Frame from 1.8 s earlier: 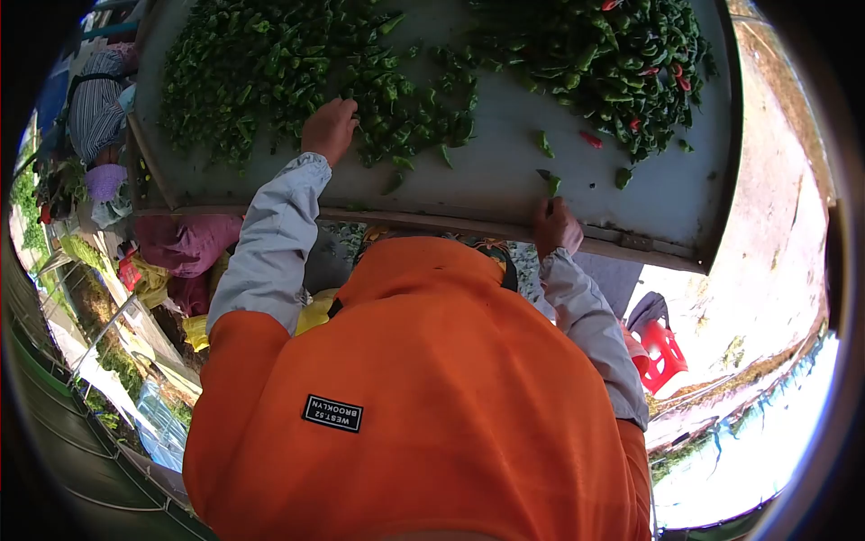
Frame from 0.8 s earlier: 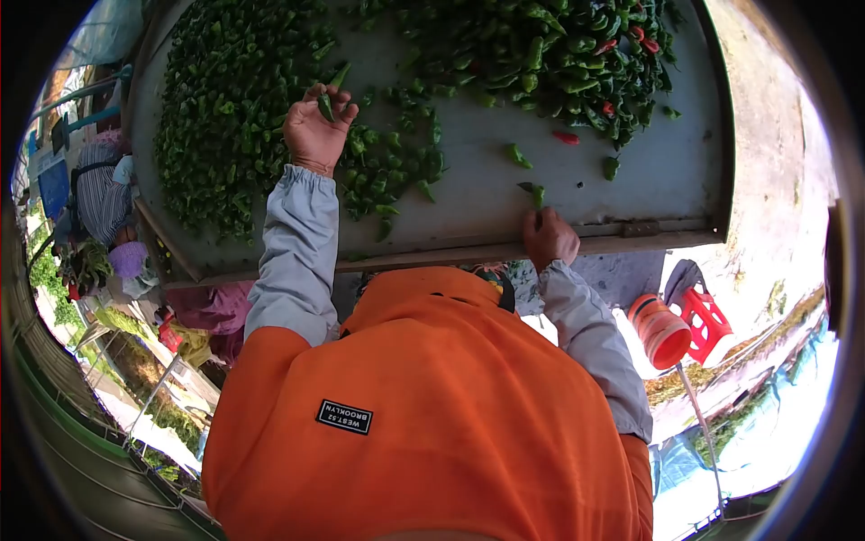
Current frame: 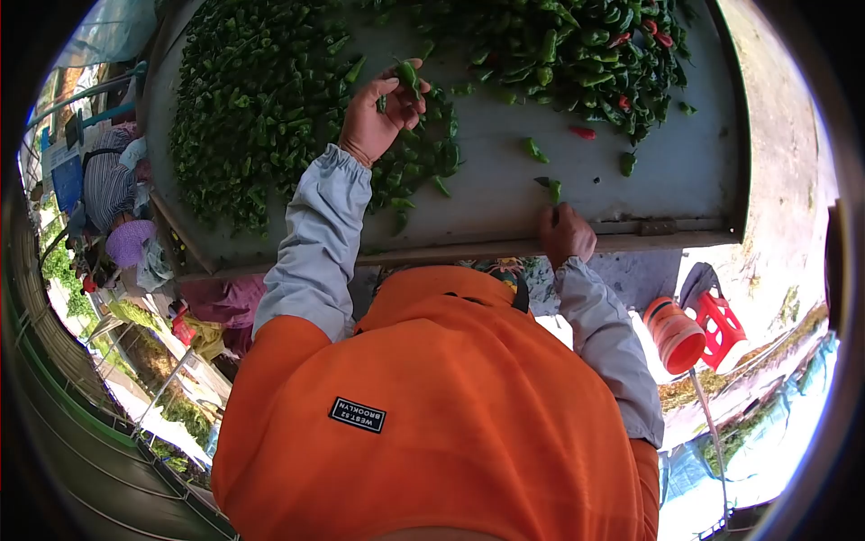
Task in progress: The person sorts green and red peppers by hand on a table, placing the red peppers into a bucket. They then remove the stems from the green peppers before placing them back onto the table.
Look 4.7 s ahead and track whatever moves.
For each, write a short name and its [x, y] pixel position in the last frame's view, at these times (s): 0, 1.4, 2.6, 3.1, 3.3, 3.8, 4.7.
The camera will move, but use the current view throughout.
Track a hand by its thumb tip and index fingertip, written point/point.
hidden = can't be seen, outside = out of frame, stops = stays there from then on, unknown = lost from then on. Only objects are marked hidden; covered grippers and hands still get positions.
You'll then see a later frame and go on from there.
small red pepper: [582, 133] [582, 133] hidden hidden [480, 156] [424, 201] [363, 293]
left hand: [391, 81]/[417, 64] [488, 66]/[484, 49] [637, 124]/[644, 120] [567, 131]/[583, 118] [501, 140]/[505, 122] [407, 187]/[422, 167] [347, 292]/[353, 292]
right hand: [551, 208]/[558, 217] [554, 212]/[562, 217] [556, 214]/[561, 218] [554, 216]/[560, 218] [552, 216]/[560, 221] [549, 213]/[556, 220] [521, 142]/[519, 130]

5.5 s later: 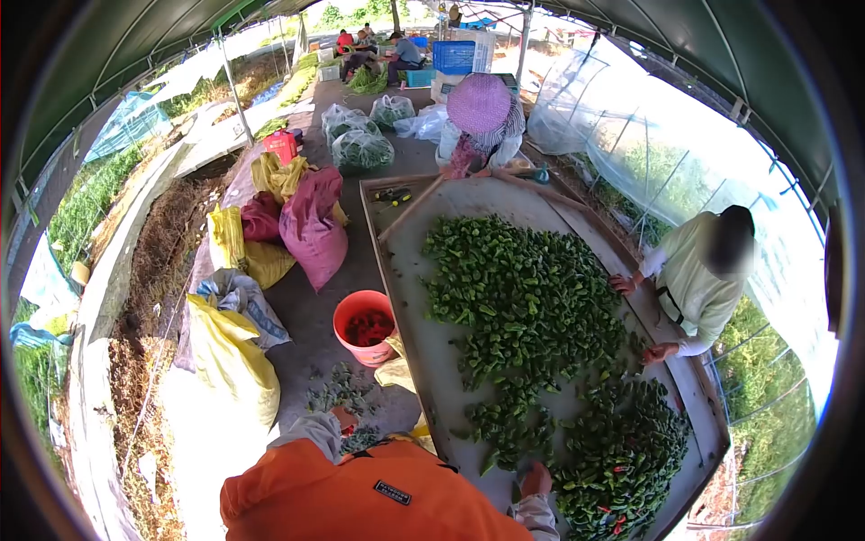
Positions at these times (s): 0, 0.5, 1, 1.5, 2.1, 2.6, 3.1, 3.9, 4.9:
left hand: [357, 422]/[351, 421] [369, 409]/[365, 411] [381, 413]/[375, 417] [371, 393]/[369, 401] [345, 296]/[360, 309] [403, 327]/[416, 342] [402, 367]/[403, 371] [496, 426]/[493, 432] [500, 434]/[500, 434]
right hand: [530, 472]/[530, 466] [530, 476]/[530, 474] [483, 499]/[481, 496] [456, 518]/[459, 517] [449, 530]/[456, 538] [484, 499]/[482, 502] [542, 469]/[545, 471] [551, 473]/[558, 470] [486, 447]/[496, 439]

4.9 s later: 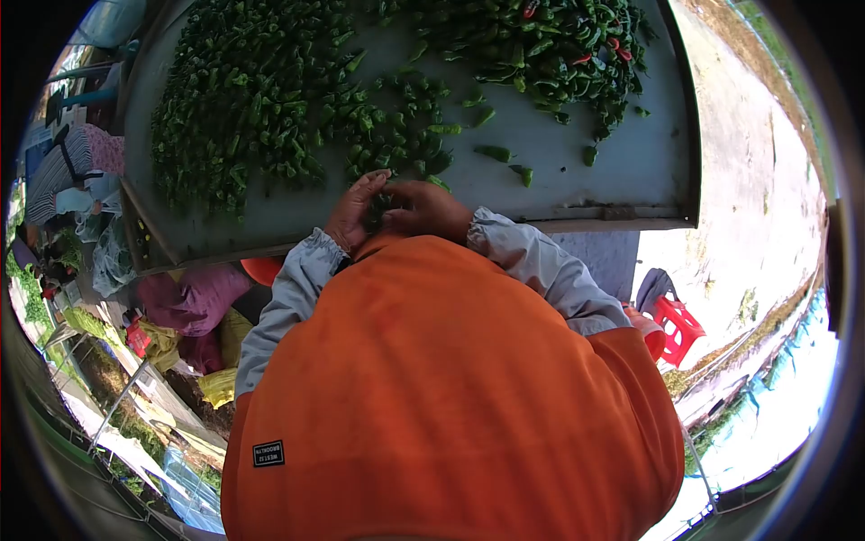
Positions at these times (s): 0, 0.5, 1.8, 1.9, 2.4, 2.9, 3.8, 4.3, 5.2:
handful of green pepper scraps: [374, 212] [311, 228] [299, 268] [304, 266] [310, 268] [288, 234] [306, 291] [293, 260] [313, 251]
small dark leaf: hidden hidden hidden hidden hidden hidden hidden [461, 156] [475, 142]
left hand: [381, 177]/[385, 172] [327, 226]/[321, 219] [286, 242]/[289, 239] [292, 240]/[295, 238] [300, 245]/[302, 243] [289, 203]/[291, 200] [301, 264]/[304, 262] [291, 231]/[295, 228] [309, 219]/[312, 216]
right hand: [390, 214]/[385, 189] [504, 192]/[527, 151] [496, 38]/[499, 25] [486, 35]/[498, 22] [430, 86]/[442, 58] [521, 178]/[523, 174] [481, 127]/[487, 118] [479, 140]/[488, 140] [475, 136]/[481, 143]

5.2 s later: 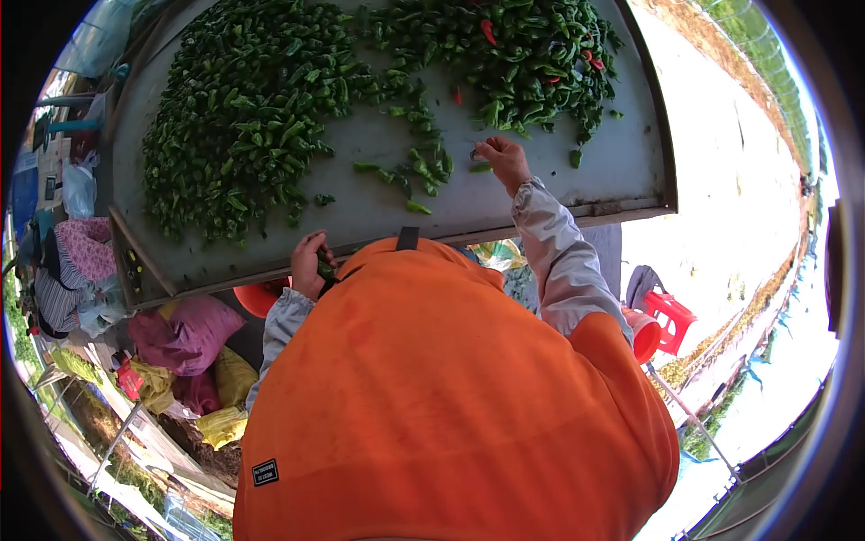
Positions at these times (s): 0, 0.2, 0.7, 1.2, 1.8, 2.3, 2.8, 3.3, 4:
handful of green pepper scraps: [326, 266] [331, 266] [333, 266] [331, 280] [243, 307] hidden hidden hidden hidden
small dark leaf: [474, 153] [495, 197] hidden hidden hidden hidden hidden hidden hidden
left hand: [321, 235]/[323, 232] [327, 233]/[328, 231] [327, 233]/[328, 231] [320, 252]/[325, 247] [226, 328]/[239, 330] [284, 285]/[290, 282] [332, 208]/[348, 207] [338, 233]/[341, 215] [332, 233]/[335, 225]
right hand: [476, 147]/[481, 153] [497, 205]/[500, 207] [464, 102]/[470, 101] [449, 97]/[455, 105] [494, 138]/[499, 137] [480, 107]/[478, 75] [368, 211]/[361, 182] [459, 105]/[459, 104] [498, 76]/[497, 72]

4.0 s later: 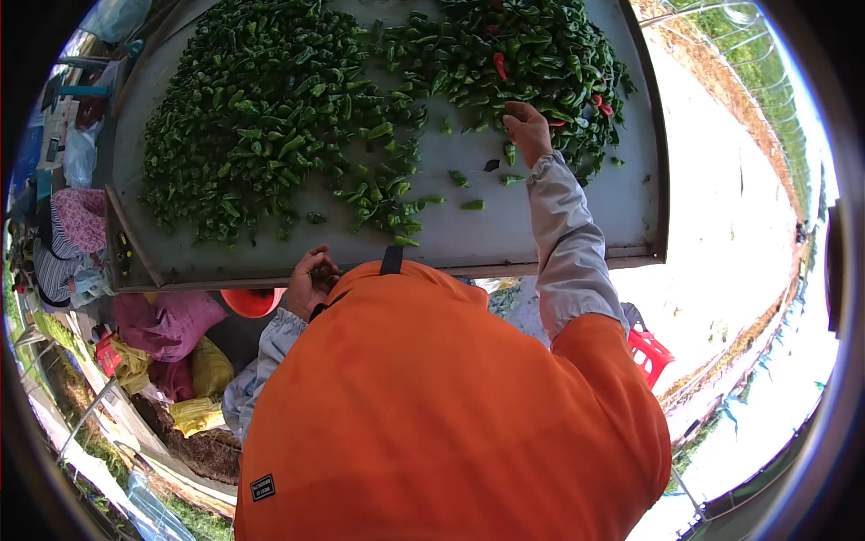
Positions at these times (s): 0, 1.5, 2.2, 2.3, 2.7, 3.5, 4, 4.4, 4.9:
light green pepper: hidden hidden hidden hidden hidden [363, 210] [339, 227] [337, 238] [337, 239]
left hand: [320, 256]/[324, 247] [308, 272]/[311, 265] [314, 253]/[319, 247] [311, 255]/[314, 248] [309, 259]/[313, 253] [329, 240]/[333, 222] [324, 231]/[327, 230] [341, 242]/[340, 238] [337, 247]/[334, 243]
right hand: [504, 115]/[503, 110] [407, 161]/[412, 159] [408, 246]/[408, 245] [399, 246]/[399, 244] [398, 193]/[397, 189] [367, 193]/[365, 196] [341, 230]/[342, 221] [343, 251]/[348, 242] [344, 253]/[338, 235]

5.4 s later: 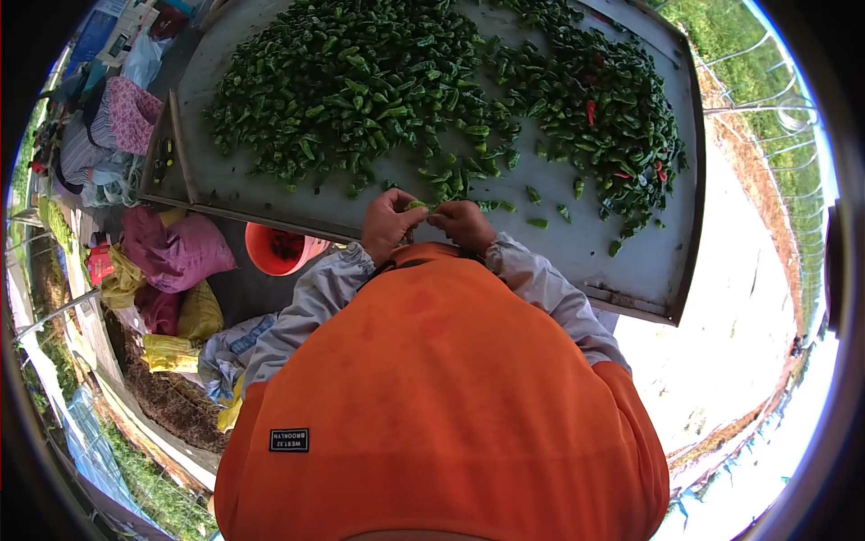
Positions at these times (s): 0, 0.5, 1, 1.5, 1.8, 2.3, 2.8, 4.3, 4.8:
light green pepper: [418, 207] [430, 195] [403, 152] hidden hidden hidden hidden hidden hidden
long red pepper: [591, 112] [591, 112] [591, 112] [591, 112] [591, 112] [591, 112] [591, 112] [591, 112] [512, 106]
left hand: [425, 210]/[416, 207] [438, 198]/[430, 190] [400, 195]/[394, 182] [467, 247]/[481, 223] [434, 181]/[433, 157] [365, 166]/[368, 164] [397, 193]/[400, 192] [450, 204]/[449, 197] [410, 197]/[411, 198]
right hand: [432, 222]/[435, 224] [477, 208]/[480, 217] [529, 295]/[531, 281] [514, 228]/[546, 198] [454, 177]/[474, 141] [550, 89]/[559, 70] [497, 155]/[504, 125] [454, 194]/[452, 194] [505, 123]/[505, 120]

